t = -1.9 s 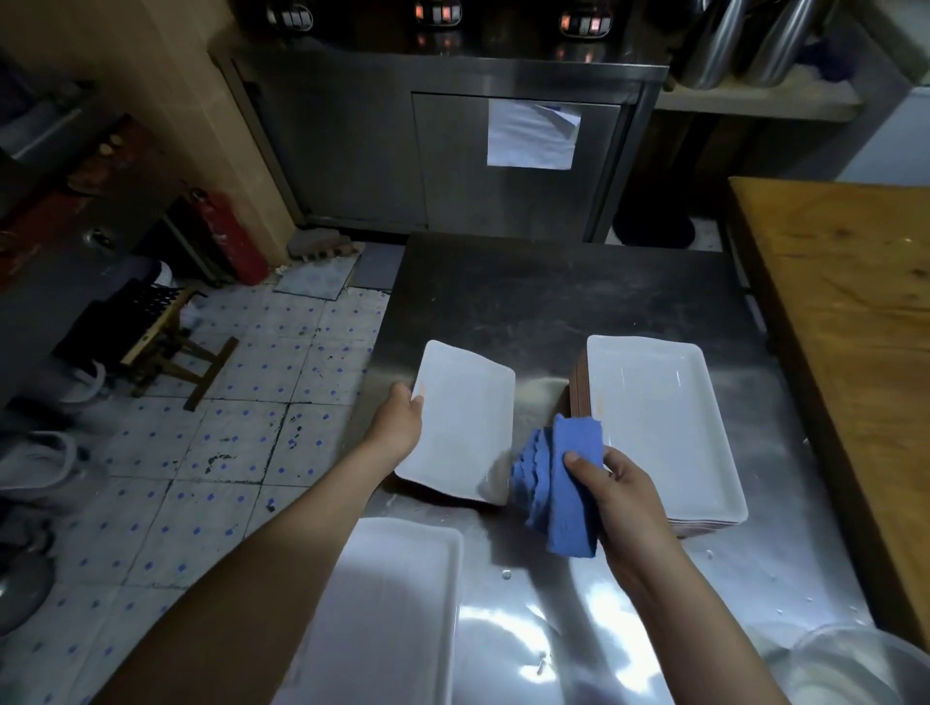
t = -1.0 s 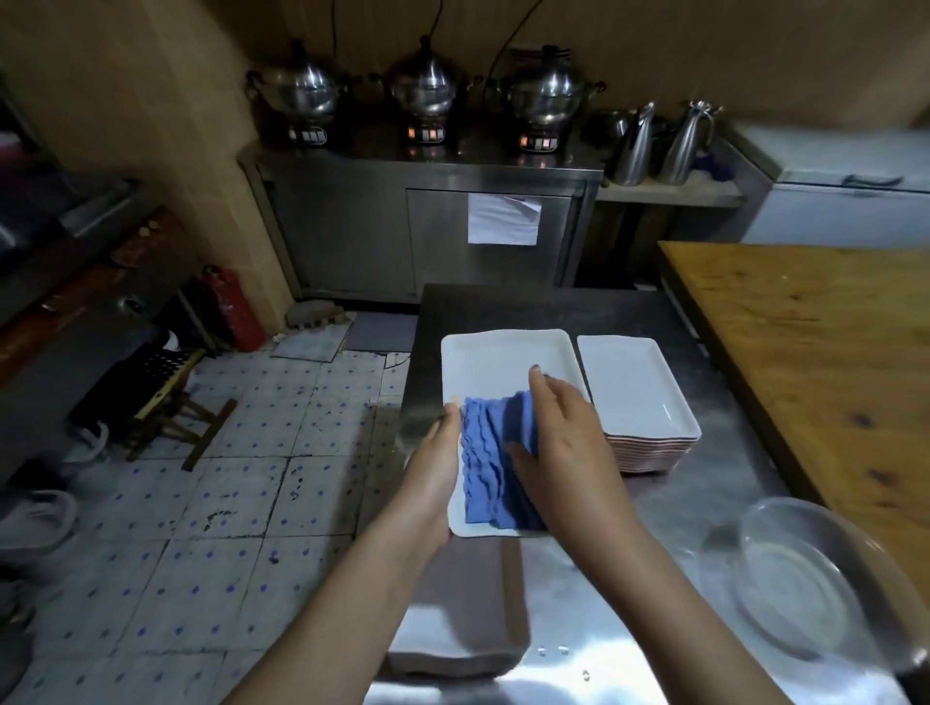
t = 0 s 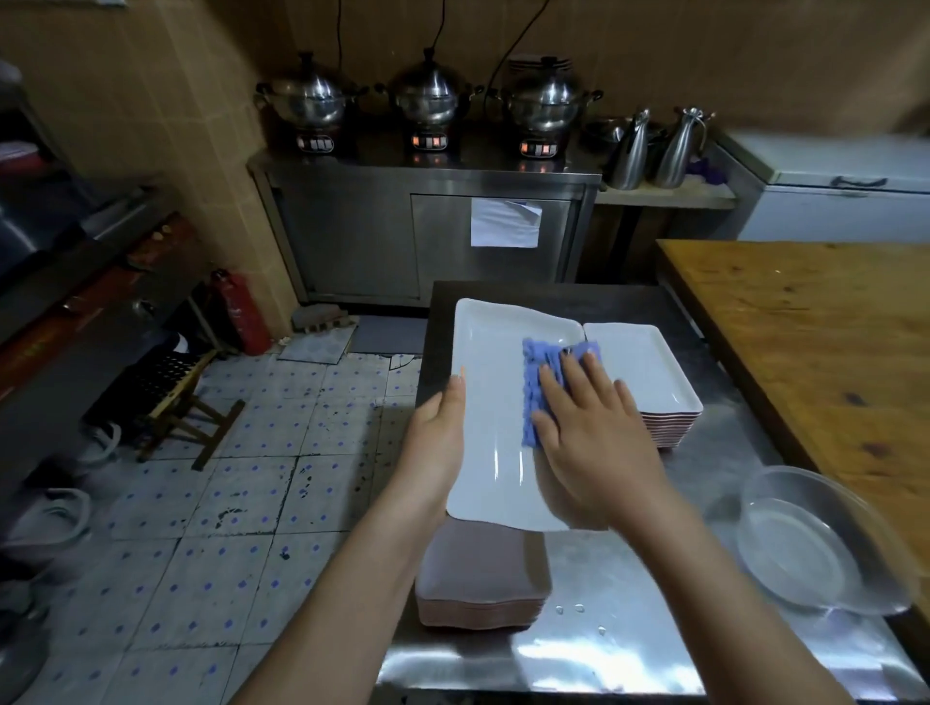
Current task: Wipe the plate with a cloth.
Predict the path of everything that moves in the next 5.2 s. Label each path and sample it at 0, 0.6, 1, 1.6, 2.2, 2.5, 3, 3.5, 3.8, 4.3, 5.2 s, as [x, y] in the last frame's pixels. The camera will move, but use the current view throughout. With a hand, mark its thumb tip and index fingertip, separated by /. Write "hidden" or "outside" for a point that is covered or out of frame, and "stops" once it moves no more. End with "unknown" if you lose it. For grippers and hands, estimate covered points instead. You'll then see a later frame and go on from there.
blue cloth: [546, 378] [517, 346] [457, 408] [523, 359] [529, 372] [503, 407] [517, 450] [519, 430] [537, 430] [569, 465] [567, 465]
white rectangular plate: [520, 417] [526, 427] [507, 406] [501, 428] [502, 429] [488, 443] [484, 433] [487, 446] [476, 465] [479, 498] [483, 510]
left hand: [460, 374]/[489, 390] [453, 376]/[474, 385] [421, 366]/[463, 390] [428, 383]/[460, 404] [434, 385]/[463, 405] [433, 399]/[459, 416] [424, 393]/[455, 410] [427, 410]/[454, 420] [419, 424]/[446, 435] [434, 469]/[441, 494] [441, 474]/[423, 464]
right hand: [537, 395]/[545, 347] [492, 376]/[504, 327] [442, 444]/[433, 388] [528, 379]/[529, 332] [533, 395]/[534, 357] [516, 437]/[510, 382] [538, 441]/[527, 412] [535, 411]/[547, 393] [550, 410]/[557, 397] [567, 442]/[567, 447] [563, 442]/[564, 447]

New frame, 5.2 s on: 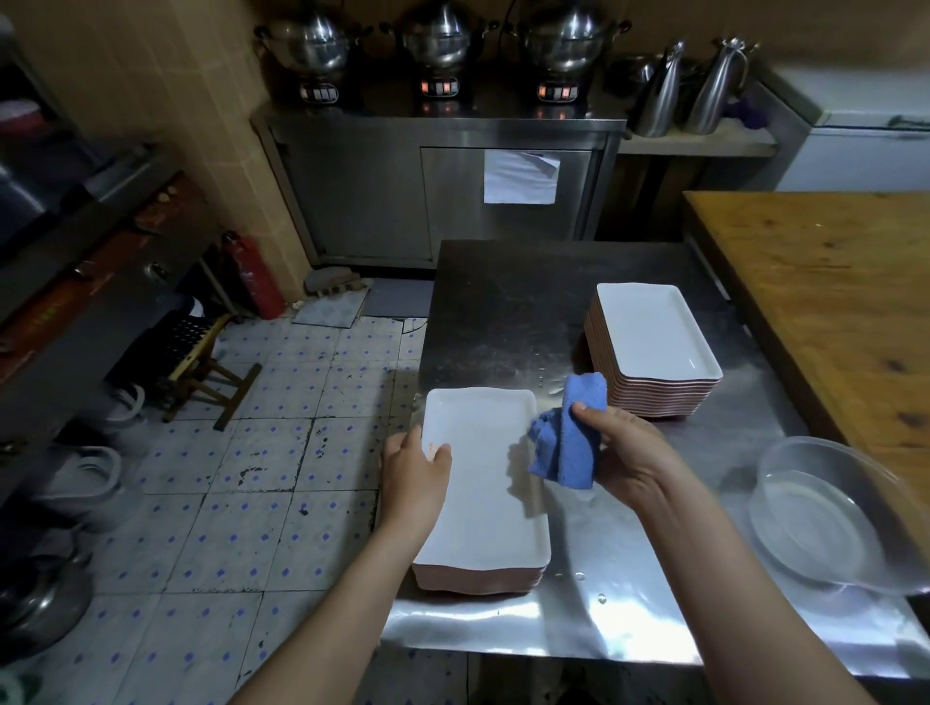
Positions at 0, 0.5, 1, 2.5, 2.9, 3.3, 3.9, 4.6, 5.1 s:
blue cloth: [570, 433] [708, 371] [761, 350] [634, 362] [693, 306] [684, 319] [745, 399] [719, 347] [746, 373]
white rectangular plate: [482, 477] [462, 471] stops
white rectangular plate: [657, 331] [657, 331] [664, 327] [719, 371] [748, 382] [792, 392] [787, 387] [788, 396] [795, 384]
left hand: [439, 441]/[422, 430] [601, 339]/[581, 344] [607, 335]/[605, 342] [606, 336]/[645, 352] [636, 343]/[668, 360] [679, 350]/[707, 363] [676, 353]/[704, 363] [685, 367]/[711, 377] [689, 351]/[715, 364]
right hand: [566, 409]/[567, 414] [710, 346]/[699, 350] [760, 328]/[759, 334] [650, 381]/[617, 320] [706, 313]/[705, 263] [690, 322]/[671, 274] [762, 414]/[749, 353] [719, 359]/[720, 311] [766, 389]/[750, 335]

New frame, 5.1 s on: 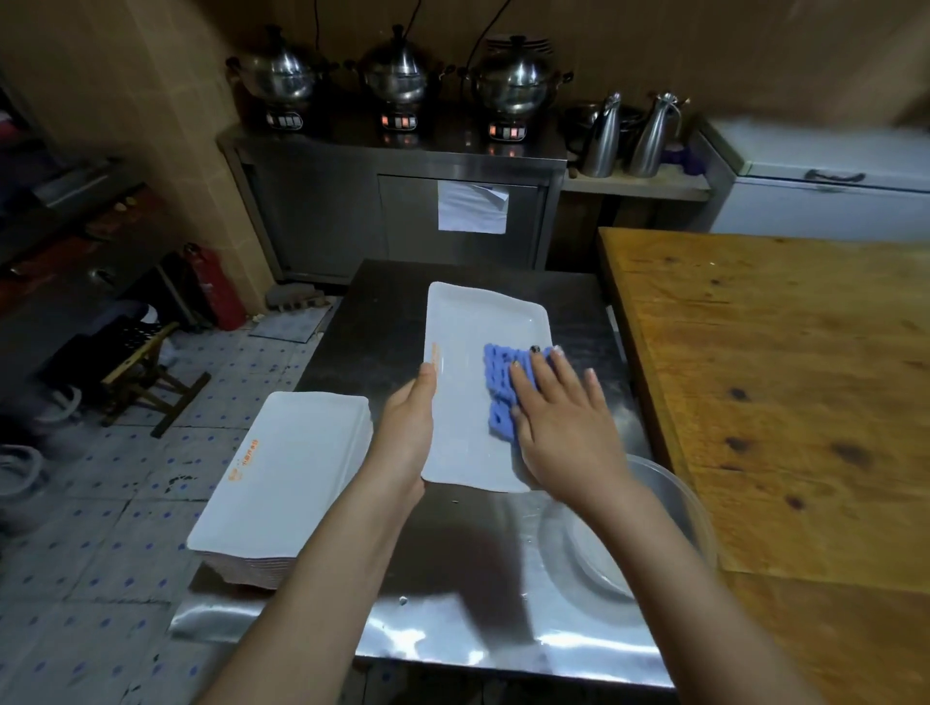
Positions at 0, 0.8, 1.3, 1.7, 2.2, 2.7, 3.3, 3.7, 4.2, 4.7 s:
blue cloth: [507, 382] [477, 410] [461, 415] [484, 407] [488, 435] [497, 462] [513, 470] [516, 473] [531, 425] [534, 374]
white rectangular plate: [485, 387] [484, 391] [479, 404] [474, 397] [490, 420] [484, 443] [472, 517] [471, 523] [468, 541] [468, 541]
white rectangular plate: [479, 328] [479, 328] [479, 328] [479, 328] [479, 328] [479, 328] [479, 328] [479, 328] [479, 328] [458, 232]
left hand: [430, 357]/[460, 370] [424, 362]/[450, 378] [420, 372]/[452, 391] [407, 367]/[435, 384] [429, 389]/[460, 402] [424, 421]/[457, 434] [429, 484]/[444, 505] [424, 506]/[413, 503] [439, 439]/[434, 442] [480, 353]/[468, 353]
right hand: [515, 397]/[519, 349] [484, 434]/[485, 382] [467, 442]/[481, 385] [496, 431]/[500, 379] [518, 432]/[500, 402] [501, 445]/[514, 452] [505, 453]/[502, 452] [507, 456]/[508, 451] [526, 406]/[527, 405] [527, 356]/[528, 356]

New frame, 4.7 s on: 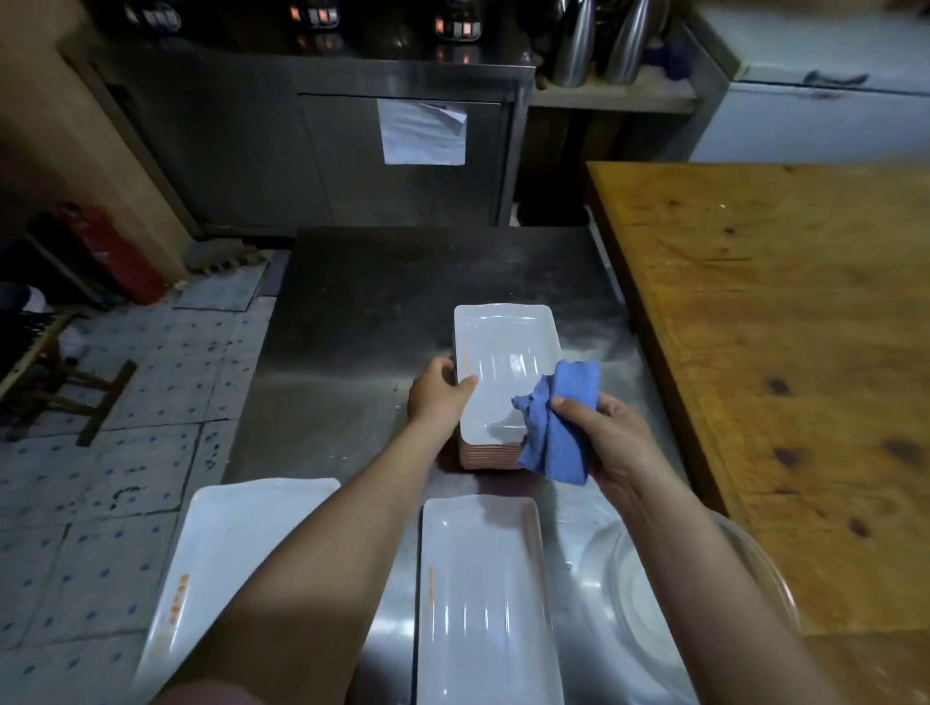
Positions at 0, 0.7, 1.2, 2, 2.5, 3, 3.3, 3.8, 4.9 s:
blue cloth: [559, 422] [627, 418] [811, 488] [881, 548] [901, 565] [700, 584] [583, 592] [546, 470] [603, 455]
white rectangular plate: [507, 371] [594, 369] hidden hidden hidden hidden hidden hidden hidden
left hand: [474, 375]/[457, 371] [458, 341]/[457, 340] [575, 367]/[568, 372] [743, 441]/[719, 397] [735, 453]/[716, 410] [584, 481]/[614, 492] [536, 526]/[534, 489] [528, 537]/[545, 501] [519, 538]/[521, 507]
right hand: [548, 398]/[546, 393] [624, 392]/[617, 387] [809, 452]/[797, 446] [891, 518]/[862, 498] [918, 528]/[894, 518] [694, 549]/[675, 522] [592, 573]/[604, 463] [559, 461]/[544, 378] [601, 464]/[604, 386]

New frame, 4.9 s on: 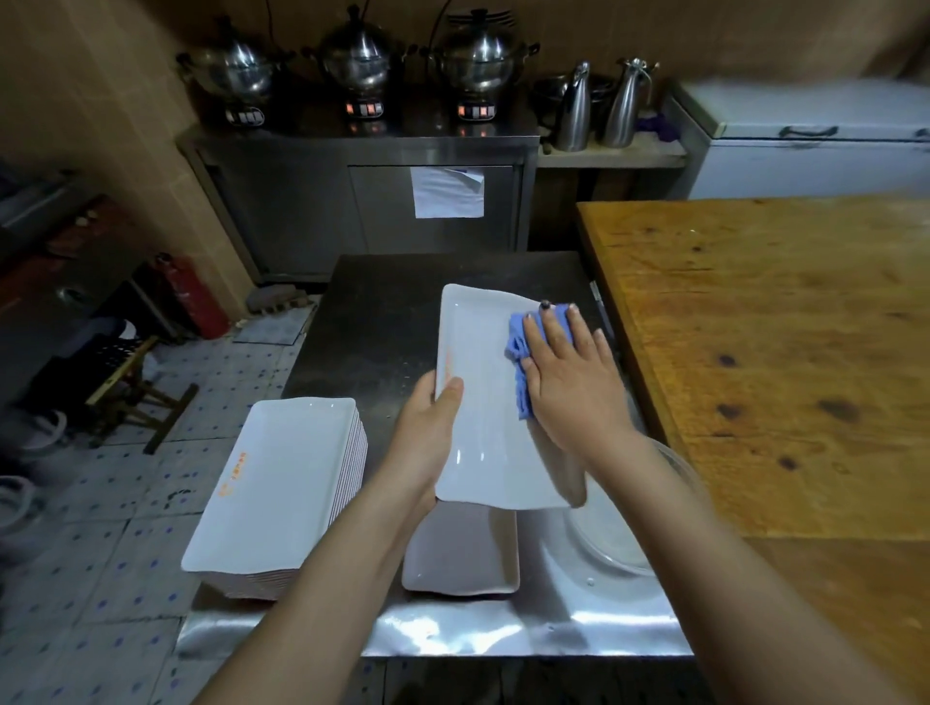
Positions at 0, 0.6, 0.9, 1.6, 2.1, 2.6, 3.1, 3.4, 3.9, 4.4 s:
blue cloth: [529, 349] [496, 427] [505, 400] [503, 371] [493, 419] [487, 423] [494, 400] [484, 422] [489, 415] [494, 408]
white rectangular plate: [509, 397] [473, 409] [479, 412] [506, 428] [482, 397] [484, 402] [491, 416] [476, 407] [482, 416] [490, 416]
left hand: [457, 373]/[464, 366] [429, 381]/[436, 375] [432, 386]/[442, 379] [457, 399]/[479, 392] [429, 377]/[446, 370] [429, 376]/[449, 371] [437, 385]/[457, 386] [423, 379]/[444, 379] [430, 386]/[451, 385] [440, 387]/[462, 387]
right hand: [525, 350]/[529, 304] [497, 432]/[506, 399] [502, 407]/[512, 369] [503, 375]/[517, 329] [502, 444]/[498, 402] [496, 458]/[498, 388] [498, 419]/[505, 366] [493, 456]/[497, 400] [496, 440]/[497, 389] [514, 413]/[505, 389]

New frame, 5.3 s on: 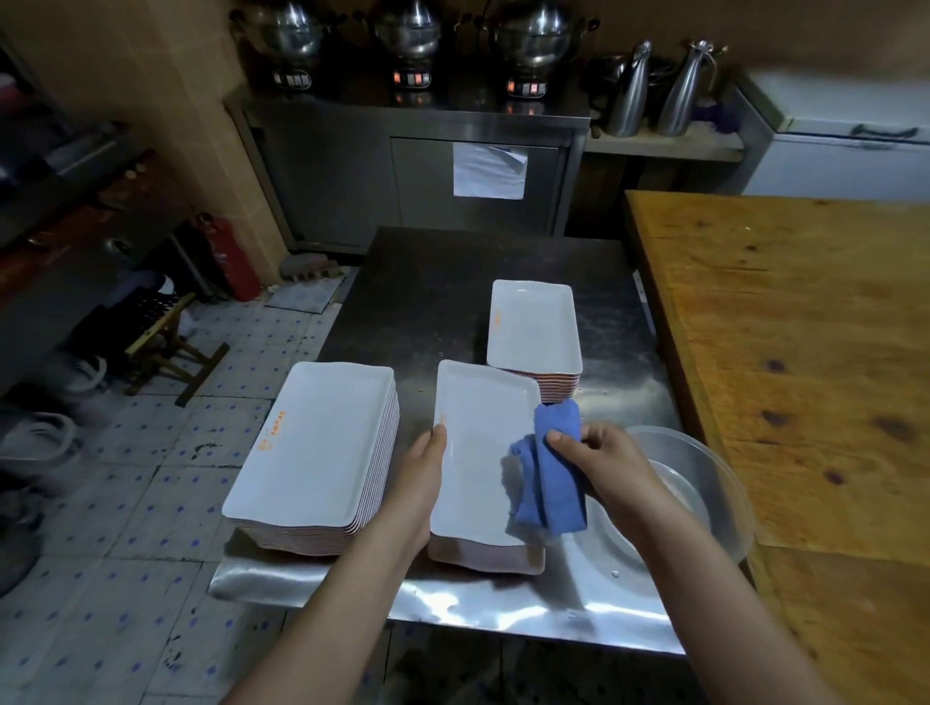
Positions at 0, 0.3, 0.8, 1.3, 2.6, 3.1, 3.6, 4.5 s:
blue cloth: [549, 468] [551, 468] [546, 462] [552, 396] [624, 327] [562, 420] [502, 321] [499, 382]
white rectangular plate: [487, 452] [490, 479] [496, 493] [500, 528] stops
white rectangular plate: [533, 327] [533, 327] [533, 327] [533, 327] [529, 305] [572, 386] [581, 432] [487, 401]
left hand: [440, 421]/[456, 423] [452, 442]/[466, 450] [452, 471]/[447, 483] [471, 366]/[464, 374] [490, 286]/[499, 300] [511, 357]/[534, 365] [498, 373]/[519, 373] [426, 343]/[453, 355]
right hand: [545, 434]/[548, 453] [556, 431]/[548, 446] [552, 427]/[548, 442] [556, 366]/[550, 377] [629, 293]/[618, 297] [571, 387]/[587, 326] [509, 350]/[497, 295] [496, 389]/[516, 331]

